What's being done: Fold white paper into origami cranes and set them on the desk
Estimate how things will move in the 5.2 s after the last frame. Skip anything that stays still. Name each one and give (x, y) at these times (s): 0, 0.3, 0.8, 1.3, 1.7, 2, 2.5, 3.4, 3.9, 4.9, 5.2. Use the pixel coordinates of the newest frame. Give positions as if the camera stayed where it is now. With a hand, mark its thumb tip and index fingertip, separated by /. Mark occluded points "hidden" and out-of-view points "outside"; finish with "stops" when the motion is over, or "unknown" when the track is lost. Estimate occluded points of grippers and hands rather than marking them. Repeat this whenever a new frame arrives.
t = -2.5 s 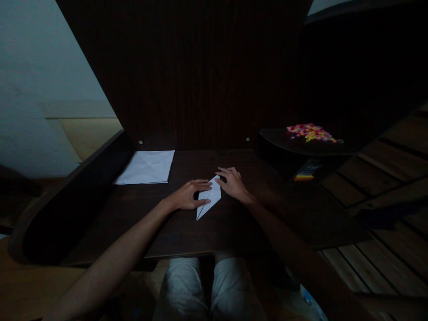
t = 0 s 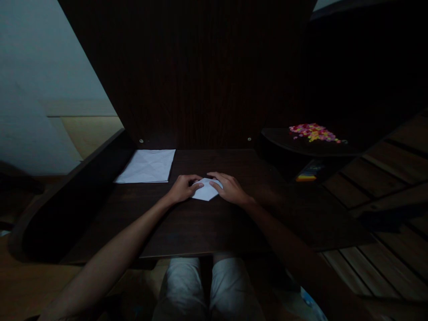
left hand: (203, 185)/(204, 182) (202, 183)/(204, 180) (203, 182)/(203, 173) (202, 186)/(204, 176) (202, 183)/(203, 175) (200, 180)/(198, 173) (198, 182)/(195, 179) (199, 184)/(204, 182) (200, 187)/(207, 186) (205, 193)/(209, 191) (203, 189)/(209, 185)
right hand: (212, 183)/(206, 175) (211, 183)/(207, 176) (211, 183)/(210, 183) (211, 183)/(210, 183) (214, 182)/(212, 181) (214, 182)/(213, 179) (215, 183)/(216, 179) (215, 185)/(206, 176) (214, 187)/(206, 187) (209, 193)/(207, 191) (210, 190)/(207, 188)

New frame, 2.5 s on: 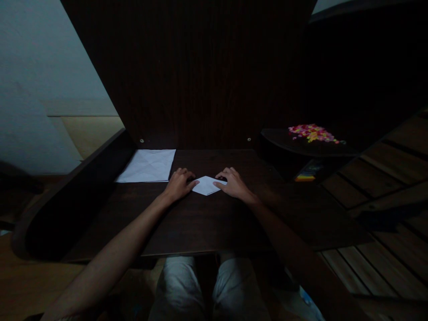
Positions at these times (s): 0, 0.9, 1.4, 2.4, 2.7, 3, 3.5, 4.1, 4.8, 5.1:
folded white origami paper: (207, 185) (207, 186) (207, 187) (207, 187) (207, 187) (207, 186) (208, 186) (209, 186) (208, 175) (204, 172)
left hand: (198, 182)/(196, 179) (199, 184)/(204, 182) (200, 187)/(207, 186) (206, 193)/(209, 191) (203, 189)/(209, 185) (203, 191)/(208, 191) (204, 196)/(209, 187) (206, 198)/(209, 179) (201, 175)/(201, 175) (200, 172)/(200, 173)
right hand: (215, 183)/(216, 179) (215, 184)/(206, 176) (214, 186)/(206, 187) (209, 193)/(207, 191) (211, 189)/(207, 187) (211, 190)/(208, 190) (216, 190)/(210, 189) (217, 179)/(211, 179) (229, 163)/(230, 155) (216, 174)/(216, 172)

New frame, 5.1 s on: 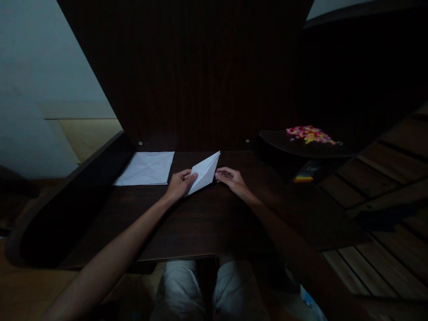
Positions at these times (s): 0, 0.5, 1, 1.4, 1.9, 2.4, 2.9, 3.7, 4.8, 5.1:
folded white origami paper: (203, 174) (210, 181) (207, 186) (207, 187) (211, 188) (212, 188) (213, 188) (213, 189) (212, 196) (212, 196)
left hand: (199, 174)/(199, 175) (207, 184)/(206, 186) (207, 185)/(208, 186) (208, 188)/(208, 187) (204, 178)/(205, 188) (202, 184)/(207, 184) (204, 184)/(208, 185) (207, 187)/(209, 186) (212, 196)/(208, 195) (212, 197)/(210, 196)
right hand: (215, 176)/(215, 174) (212, 182)/(211, 178) (210, 186)/(213, 185) (209, 187)/(210, 185) (211, 186)/(210, 182) (211, 186)/(210, 180) (212, 185)/(210, 179) (210, 188)/(208, 180) (208, 189)/(209, 186) (207, 189)/(210, 189)

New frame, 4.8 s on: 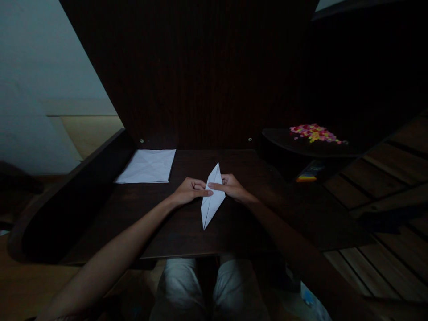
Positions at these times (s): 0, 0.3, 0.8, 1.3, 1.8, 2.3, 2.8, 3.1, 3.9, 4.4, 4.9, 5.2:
folded white origami paper: (213, 194) (213, 195) (213, 194) (206, 184) (205, 184) (204, 183) (205, 187) (206, 188) (207, 194) (205, 187) (202, 182) (201, 180)
left hand: (213, 195)/(209, 194) (213, 196)/(211, 195) (214, 196)/(212, 194) (209, 183)/(207, 180) (209, 185)/(210, 182) (208, 183)/(208, 181) (210, 186)/(211, 184) (211, 188)/(212, 186) (212, 194)/(210, 194) (210, 186)/(209, 186) (207, 180)/(205, 180) (206, 179)/(204, 179)
right hand: (209, 188)/(210, 185) (208, 188)/(211, 187) (208, 187)/(210, 185) (211, 183)/(212, 183) (212, 179)/(213, 183) (214, 179)/(212, 181) (211, 182)/(211, 184) (210, 183)/(212, 185) (211, 180)/(214, 185) (209, 182)/(213, 188) (208, 186)/(212, 191) (208, 186)/(211, 191)

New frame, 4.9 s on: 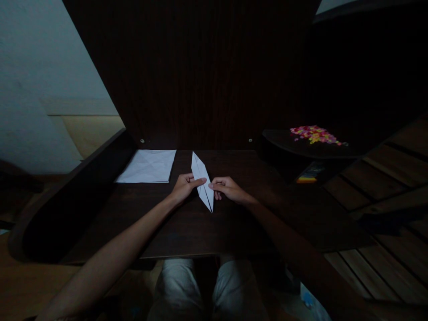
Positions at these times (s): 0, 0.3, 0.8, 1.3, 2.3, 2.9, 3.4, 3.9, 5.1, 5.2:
folded white origami paper: (203, 182) (202, 180) (201, 179) (202, 180) (207, 190) (209, 191) (211, 186) stops
left hand: (208, 180)/(206, 180) (207, 179)/(205, 179) (205, 178)/(203, 179) (207, 180)/(205, 179) (212, 189)/(214, 189) (209, 180)/(206, 186) (210, 187)/(207, 177) (207, 182)/(199, 176) stops
right hand: (208, 186)/(212, 191) (208, 187)/(211, 191) (208, 187)/(211, 190) (209, 187)/(212, 191) (210, 181)/(215, 190) (211, 182)/(217, 188) (213, 178)/(215, 181) (212, 181)/(214, 176) stops

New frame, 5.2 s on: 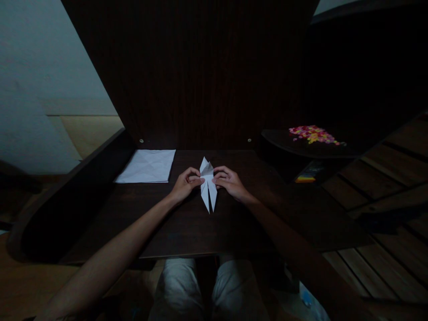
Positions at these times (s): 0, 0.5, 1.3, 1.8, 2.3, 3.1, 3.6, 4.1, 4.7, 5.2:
left hand: (206, 180)/(199, 176) (205, 182)/(204, 179) (206, 178)/(204, 179) (206, 180)/(199, 176) (204, 179)/(199, 180) (206, 181)/(206, 179) (205, 183)/(204, 183) (206, 182)/(205, 182) (210, 187)/(209, 183) (205, 180)/(206, 178)

